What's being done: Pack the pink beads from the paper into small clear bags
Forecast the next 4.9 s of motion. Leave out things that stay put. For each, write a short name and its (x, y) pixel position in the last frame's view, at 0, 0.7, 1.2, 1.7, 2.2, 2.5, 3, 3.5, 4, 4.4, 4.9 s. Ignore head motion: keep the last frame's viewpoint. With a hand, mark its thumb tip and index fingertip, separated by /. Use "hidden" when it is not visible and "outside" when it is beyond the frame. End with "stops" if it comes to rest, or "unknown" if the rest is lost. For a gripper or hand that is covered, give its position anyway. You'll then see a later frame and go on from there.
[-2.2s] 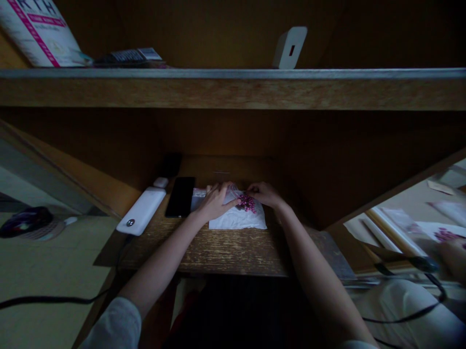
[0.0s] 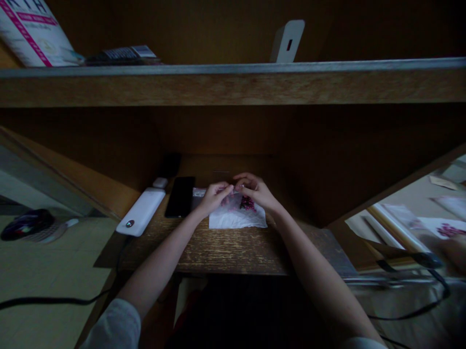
small clear zip bag: (232, 199) (230, 198) (228, 192) (228, 180) stops
left hand: (234, 186)/(231, 195) (231, 184)/(227, 193) (226, 180)/(225, 188) (219, 176)/(219, 173) (211, 176)/(212, 175) (208, 179)/(210, 176) (210, 188)/(210, 184) (225, 195)/(223, 186) (224, 193)/(222, 187) (209, 187)/(209, 185) (207, 190)/(206, 191)
right hand: (237, 188)/(234, 181) (237, 187)/(236, 178) (239, 185)/(238, 169) (237, 185)/(236, 185) (247, 181)/(245, 182) (246, 179)/(245, 175) (242, 184)/(241, 181) stops

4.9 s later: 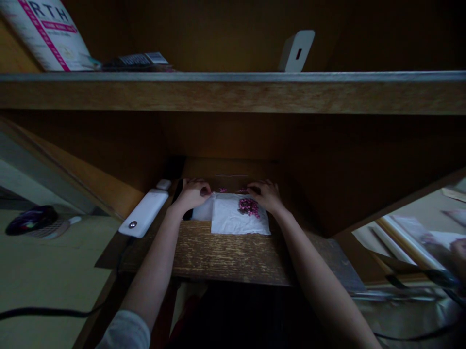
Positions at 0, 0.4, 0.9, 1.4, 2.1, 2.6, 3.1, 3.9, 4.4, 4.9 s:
small clear zip bag: (203, 207) (210, 203) (230, 207) (232, 204) (232, 202) stops
left hand: (210, 193)/(209, 194) (208, 187)/(208, 189) (228, 192)/(229, 191) (231, 196)/(235, 191) (230, 193)/(231, 191) (245, 220)/(243, 183) (243, 215)/(238, 186) (242, 214)/(239, 185) (243, 214)/(237, 186) (241, 209)/(234, 186)
right hand: (249, 189)/(246, 188) (250, 185)/(247, 185) (233, 194)/(229, 198) (235, 193)/(228, 195) (239, 192)/(233, 193) (236, 202)/(233, 201) (235, 199)/(234, 203) (237, 197)/(242, 205) (236, 194)/(242, 205) (241, 194)/(244, 202)

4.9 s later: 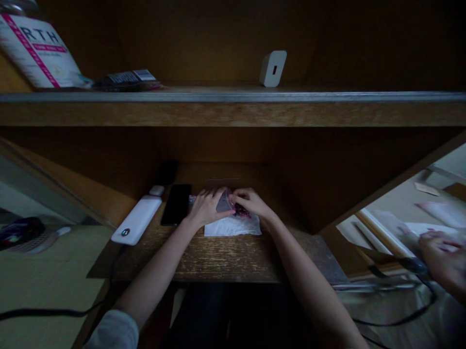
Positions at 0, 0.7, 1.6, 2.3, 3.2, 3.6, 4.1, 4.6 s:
right hand: (231, 197)/(235, 205) (243, 201)/(239, 202) (235, 195)/(232, 196) (239, 201)/(235, 200) (231, 197)/(229, 197) (235, 198)/(232, 198) (235, 203)/(232, 202) (232, 196)/(231, 196)

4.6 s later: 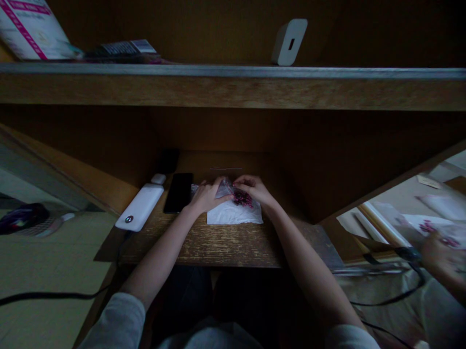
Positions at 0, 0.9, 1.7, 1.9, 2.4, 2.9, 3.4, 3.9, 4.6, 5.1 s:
right hand: (236, 186)/(234, 186) (236, 193)/(233, 192) (238, 188)/(235, 188) (238, 184)/(236, 184) (234, 187)/(234, 184) (232, 189)/(232, 185) (248, 190)/(245, 189) (251, 197)/(250, 196) (234, 188)/(234, 189) (243, 186)/(239, 186)

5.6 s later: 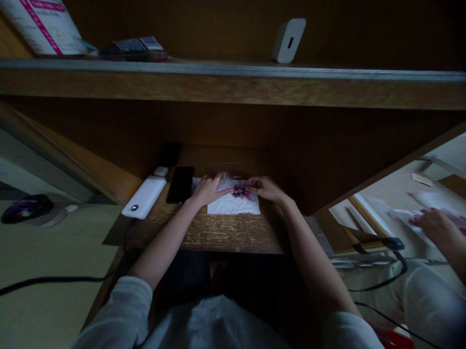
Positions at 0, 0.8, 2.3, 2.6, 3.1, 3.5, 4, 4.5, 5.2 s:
small clear zip bag: (225, 183) (224, 183) (222, 180) (223, 180) (223, 185) (222, 188) (223, 190) (223, 191) (220, 175)
left hand: (231, 190)/(224, 173) (230, 189)/(223, 172) (231, 188)/(223, 171) (219, 172)/(220, 175) (218, 172)/(220, 176) (220, 176)/(222, 182) (224, 180)/(224, 186) (225, 180)/(225, 188) (210, 165)/(216, 173)
right hand: (246, 188)/(243, 188) (246, 189)/(243, 190) (228, 181)/(227, 181) (230, 172)/(229, 166) (231, 177)/(229, 171) (231, 177)/(228, 169) (227, 179)/(224, 170) (227, 180)/(224, 170) (228, 181)/(231, 167)

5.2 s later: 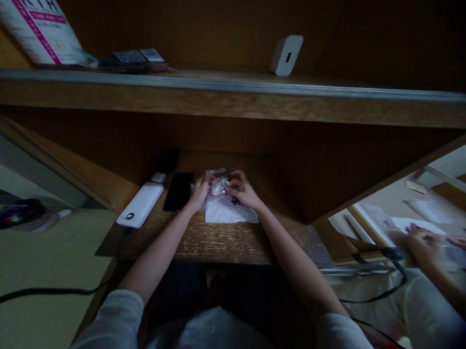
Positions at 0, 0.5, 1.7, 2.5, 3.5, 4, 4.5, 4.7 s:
small clear zip bag: (218, 182) (226, 179) (224, 177) (226, 177) stops
left hand: (209, 172)/(214, 180) (212, 176)/(212, 174) (207, 175)/(206, 172) (218, 187)/(220, 185) (202, 189)/(202, 187) (204, 203)/(204, 205) (203, 202)/(203, 205) (203, 200)/(204, 202)
right hand: (226, 189)/(230, 175) (240, 174)/(239, 173) (235, 180)/(235, 174) (239, 180)/(241, 175) (244, 177)/(243, 173) stops

